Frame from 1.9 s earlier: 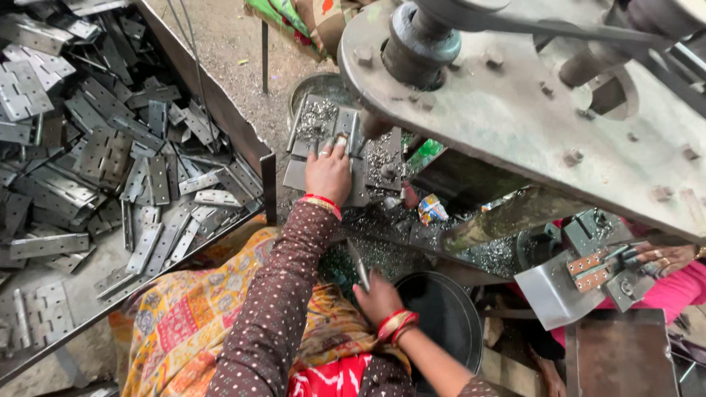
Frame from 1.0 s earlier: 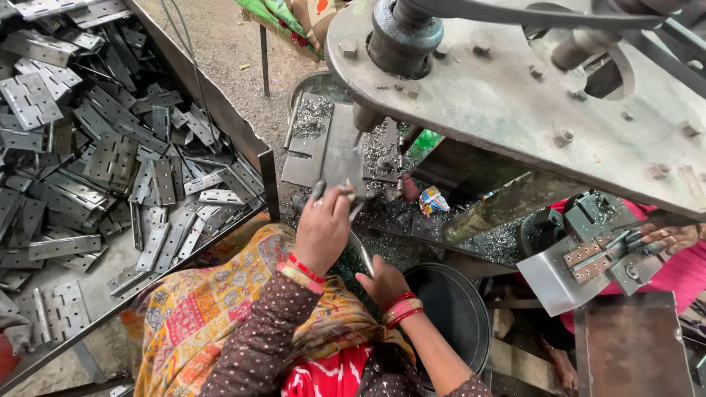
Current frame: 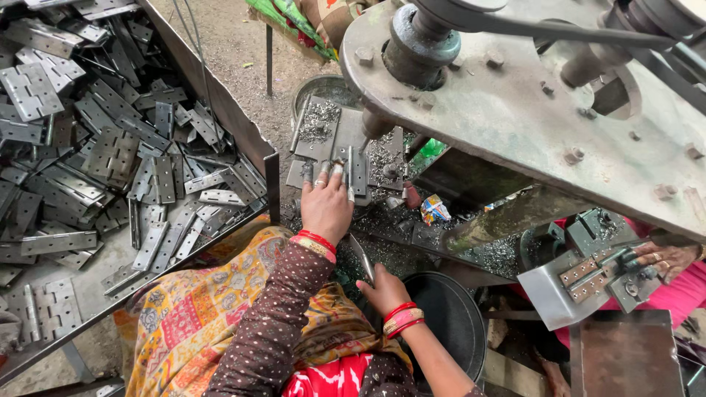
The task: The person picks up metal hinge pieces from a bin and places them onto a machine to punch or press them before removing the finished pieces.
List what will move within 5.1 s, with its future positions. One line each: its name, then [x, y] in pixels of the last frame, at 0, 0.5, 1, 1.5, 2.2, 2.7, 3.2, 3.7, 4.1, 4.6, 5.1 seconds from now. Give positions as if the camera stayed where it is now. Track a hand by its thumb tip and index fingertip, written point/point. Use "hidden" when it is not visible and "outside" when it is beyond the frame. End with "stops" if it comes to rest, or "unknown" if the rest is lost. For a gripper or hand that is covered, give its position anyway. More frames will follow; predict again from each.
steel hinge: [350, 174] [348, 165] [352, 157] [353, 146] [353, 129] stops
steel hinge: [172, 241] [172, 241] [172, 241] [172, 241] [172, 241] [172, 241] [125, 213] [299, 162] [349, 182] [348, 174] [352, 158]
metal lever handle: [363, 260] [358, 270] [358, 272] [364, 267] [363, 270] [371, 252] [374, 257] [365, 257] [366, 264] [359, 274] [357, 273]
left hand: [349, 196]/[340, 183] [341, 190]/[337, 176] [348, 182]/[345, 172] [346, 173]/[346, 164] [353, 165]/[351, 160] [217, 211]/[206, 193] [123, 219]/[107, 216] [286, 177]/[280, 160] [345, 211]/[342, 192] [341, 199]/[340, 183] [346, 183]/[344, 170]

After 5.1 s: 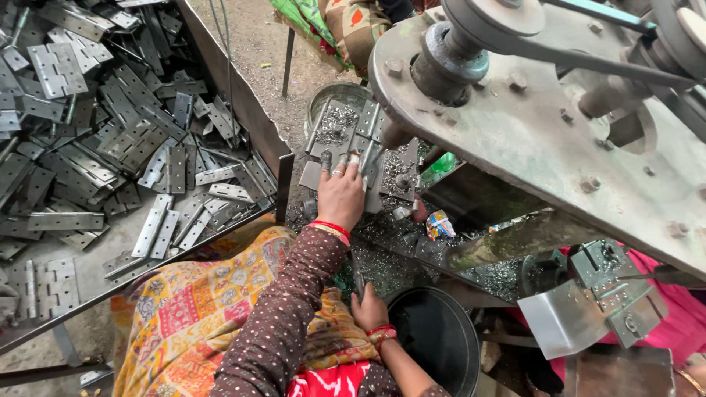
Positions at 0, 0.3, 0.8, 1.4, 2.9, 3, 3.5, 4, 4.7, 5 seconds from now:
steel hinge: [365, 161] [364, 161] [368, 152] [369, 143] [364, 173] [364, 169] [371, 162] [369, 154] [371, 135] [371, 137]
metal lever handle: [357, 276] [365, 271] [363, 273] [365, 270] [359, 278] [360, 274] [361, 275] [367, 273] [363, 273] [371, 271]
left hand: [358, 184]/[357, 172] [358, 183]/[357, 171] [360, 179]/[359, 170] [362, 174]/[361, 170] [357, 192]/[354, 177] [357, 195]/[354, 182] [364, 185]/[362, 175] [363, 176]/[361, 166] [368, 172]/[365, 164] [316, 192]/[317, 176]

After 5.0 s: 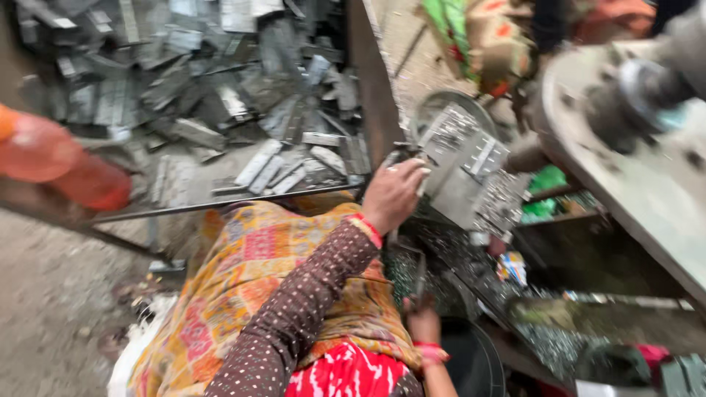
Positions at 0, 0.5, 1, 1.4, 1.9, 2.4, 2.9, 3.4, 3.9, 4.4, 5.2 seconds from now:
steel hinge: [266, 174] [248, 169] [296, 151] [464, 204] [468, 183] [474, 179] [477, 173] [476, 169] [473, 173] [480, 174] [479, 172]
left hand: [409, 186]/[416, 171] [260, 172]/[248, 152] [302, 167]/[277, 142] [459, 223]/[452, 197] [459, 199]/[452, 185] [453, 198]/[453, 192] [453, 192]/[456, 182] [451, 192]/[453, 183] [449, 193]/[451, 185] [457, 200]/[460, 190] [452, 202]/[453, 192]

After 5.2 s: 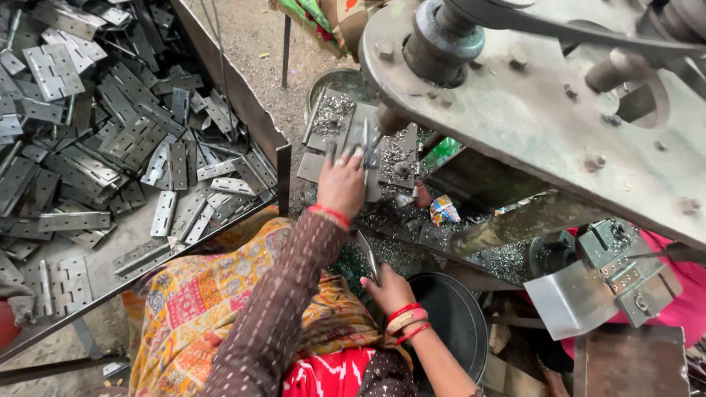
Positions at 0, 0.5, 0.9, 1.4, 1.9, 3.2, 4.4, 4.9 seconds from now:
steel hinge: [365, 143] [375, 172] [358, 172] [363, 157] [362, 156] [366, 149] [367, 124] [370, 127]
metal lever handle: [367, 257] [371, 260] [368, 257] [368, 263] [366, 265] [363, 269] [371, 262] [383, 252]
left hand: [360, 179]/[358, 169] [370, 193]/[370, 190] [359, 192]/[348, 166] [360, 174]/[355, 158] [355, 181]/[352, 170] [360, 169]/[355, 159] [370, 165]/[367, 152] [203, 178]/[192, 164]

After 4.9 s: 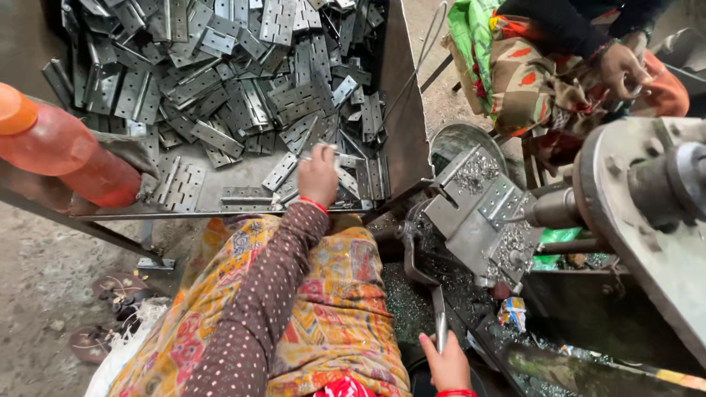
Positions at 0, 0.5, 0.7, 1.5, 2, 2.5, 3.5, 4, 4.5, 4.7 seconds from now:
steel hinge: [313, 135] [318, 136] [319, 137] [464, 232] [479, 239] [485, 236] [495, 219] [501, 206] [479, 263] [489, 280]
metal lever handle: [439, 318] [444, 326] [444, 325] [429, 322] [428, 320] [414, 322] [407, 323] [405, 322] [426, 321] [426, 322]
left hand: [334, 164]/[333, 148] [306, 145]/[304, 131] [308, 141]/[304, 127] [456, 245]/[456, 218] [473, 251]/[474, 233] [469, 254]/[474, 237] [475, 241]/[476, 232] [482, 232]/[481, 225] [460, 282]/[470, 266] [473, 292]/[479, 284]
right hand: [422, 340]/[434, 345] [425, 344]/[437, 347] [426, 343]/[437, 347] [413, 340]/[431, 346] [413, 338]/[429, 345] [400, 338]/[417, 338] [393, 335]/[406, 337] [394, 335]/[407, 338] [410, 336]/[425, 342] [412, 336]/[424, 341]

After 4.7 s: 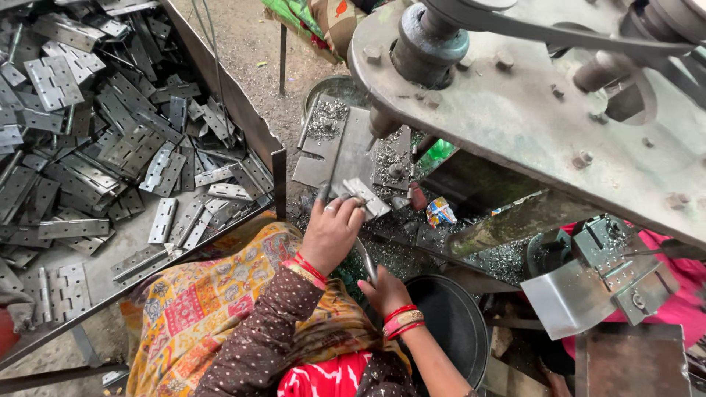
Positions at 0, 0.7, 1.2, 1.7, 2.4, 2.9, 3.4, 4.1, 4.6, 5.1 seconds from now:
steel hinge: [365, 198] [354, 182] [358, 160] [359, 147] [361, 139] [359, 127] stops
steel hinge: [162, 221] [162, 221] [162, 221] [162, 221] [162, 221] [162, 221] [162, 221] [178, 209] [311, 169] [326, 185]
left hand: [358, 216]/[358, 207] [356, 198]/[345, 172] [352, 177]/[348, 162] [353, 171]/[351, 159] [353, 167]/[352, 158] [358, 165]/[356, 156] [204, 206]/[196, 191] [175, 218]/[171, 207] [305, 180]/[313, 161] [338, 214]/[319, 184]

